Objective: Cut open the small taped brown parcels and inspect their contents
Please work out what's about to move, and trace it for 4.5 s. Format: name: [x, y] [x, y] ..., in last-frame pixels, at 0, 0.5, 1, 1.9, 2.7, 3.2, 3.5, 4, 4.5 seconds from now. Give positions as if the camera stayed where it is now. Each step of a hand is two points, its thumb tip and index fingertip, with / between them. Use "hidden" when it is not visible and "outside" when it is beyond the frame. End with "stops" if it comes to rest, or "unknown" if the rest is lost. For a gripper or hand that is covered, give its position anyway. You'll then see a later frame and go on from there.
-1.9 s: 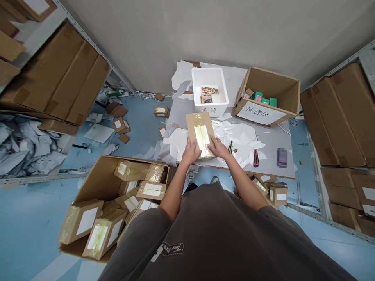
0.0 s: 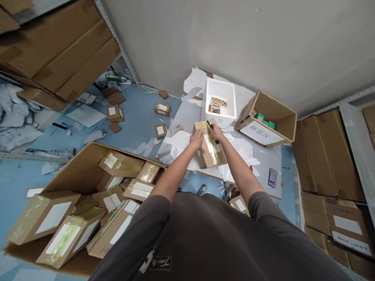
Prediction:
yellow and black utility knife: [213, 132] [213, 132] [218, 146] [230, 173] [242, 174] [244, 174] [246, 173] [244, 178] [241, 184]
left hand: [209, 155]/[205, 131] [210, 155]/[206, 131] [209, 155]/[205, 132] [206, 154]/[204, 131] [216, 168]/[225, 158] [219, 168]/[226, 157] stops

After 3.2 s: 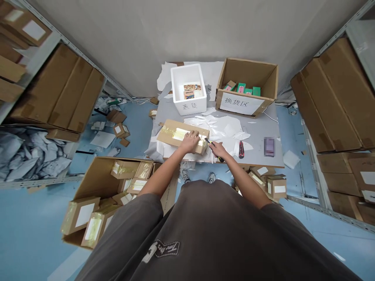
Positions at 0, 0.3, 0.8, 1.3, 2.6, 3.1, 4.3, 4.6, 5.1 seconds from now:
taped brown cardboard parcel: [183, 137] [183, 137] [183, 138] [182, 138] [181, 142] [181, 144] stops
yellow and black utility knife: [214, 151] [217, 149] [216, 154] [212, 161] [212, 141] stops
left hand: [194, 151]/[200, 139] [193, 151]/[200, 138] [194, 152]/[200, 136] [196, 152]/[199, 137] [199, 139]/[198, 132] stops
right hand: [206, 144]/[210, 148] [205, 144]/[211, 147] [206, 145]/[210, 149] [203, 150]/[207, 156] [210, 143]/[211, 140] stops

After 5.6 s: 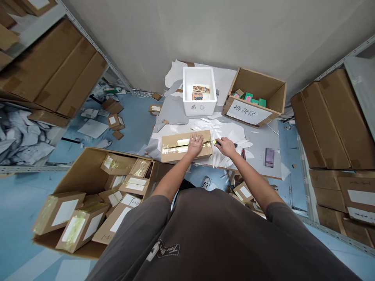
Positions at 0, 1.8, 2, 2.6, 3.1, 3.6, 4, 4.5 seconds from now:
taped brown cardboard parcel: [186, 147] [182, 136] [184, 135] [184, 125] [185, 133] [185, 136] stops
yellow and black utility knife: [217, 142] [200, 126] [200, 142] [202, 120] [221, 136] [216, 142] [222, 149] [222, 149]
left hand: [203, 142]/[204, 137] [169, 150]/[170, 140] [175, 158]/[172, 139] [189, 150]/[190, 133] [200, 151]/[202, 137] [202, 153]/[202, 135] [204, 152]/[203, 133] [209, 151]/[203, 132]
right hand: [215, 145]/[216, 141] [192, 120]/[200, 123] [191, 140]/[201, 140] [196, 127]/[201, 123] [212, 128]/[216, 131] [210, 140]/[214, 143] stops

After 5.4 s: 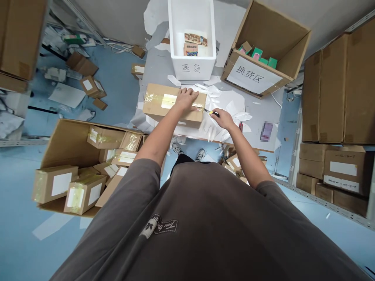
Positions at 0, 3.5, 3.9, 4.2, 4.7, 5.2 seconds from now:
taped brown cardboard parcel: [175, 105] [185, 104] [175, 100] [168, 104] [175, 107] [174, 110]
yellow and black utility knife: [214, 114] [210, 121] [200, 117] [187, 121] [172, 93] [168, 86]
left hand: [200, 109]/[197, 93] [173, 118]/[174, 118] [168, 127]/[169, 129] [160, 107]/[148, 91] [168, 110]/[157, 89] [172, 110]/[161, 90]
right hand: [210, 114]/[211, 114] [202, 111]/[205, 116] [194, 107]/[191, 108] [180, 112]/[181, 115] [164, 86]/[168, 92] [167, 93]/[171, 88]

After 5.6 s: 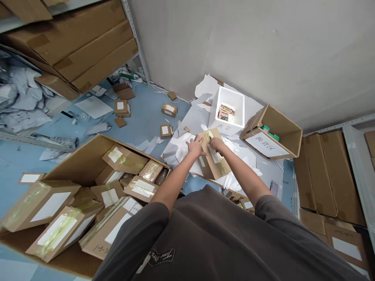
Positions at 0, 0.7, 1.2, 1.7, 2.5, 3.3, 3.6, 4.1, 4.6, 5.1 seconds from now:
taped brown cardboard parcel: [213, 155] [216, 155] [217, 157] [223, 156] [217, 159] stops
yellow and black utility knife: [212, 142] [221, 165] [227, 182] [250, 185] hidden [246, 176] [249, 179] [241, 172] [246, 182] [244, 187]
left hand: [212, 155]/[205, 138] [212, 156]/[207, 139] [213, 158]/[207, 140] [221, 166]/[219, 152] [227, 180]/[231, 164] [227, 181]/[232, 161] stops

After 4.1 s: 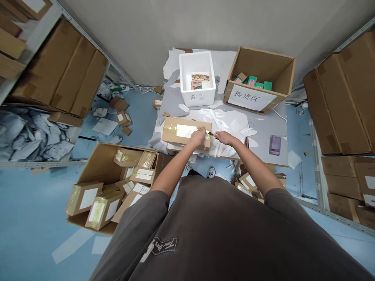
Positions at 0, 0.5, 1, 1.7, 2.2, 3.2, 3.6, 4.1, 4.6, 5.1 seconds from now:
taped brown cardboard parcel: [186, 133] [187, 132] [188, 131] [187, 131] [187, 132] [187, 132] [184, 127] [185, 127] [174, 130] [172, 129]
yellow and black utility knife: [216, 137] [223, 144] [222, 150] [223, 146] [219, 135] [214, 146] [212, 118] [204, 121] [195, 125] [202, 126]
left hand: [204, 150]/[207, 128] [207, 150]/[207, 127] [207, 149]/[206, 126] [208, 137]/[205, 119] [208, 133]/[205, 124] [189, 125]/[190, 119] [171, 135]/[167, 128] [179, 146]/[177, 137] [187, 160]/[185, 146] [188, 146]/[188, 131]
right hand: [212, 135]/[218, 139] [213, 135]/[217, 140] [211, 138]/[214, 144] [218, 136]/[218, 144] [215, 138]/[217, 135] [205, 142]/[211, 143] [204, 115]/[210, 118] unknown

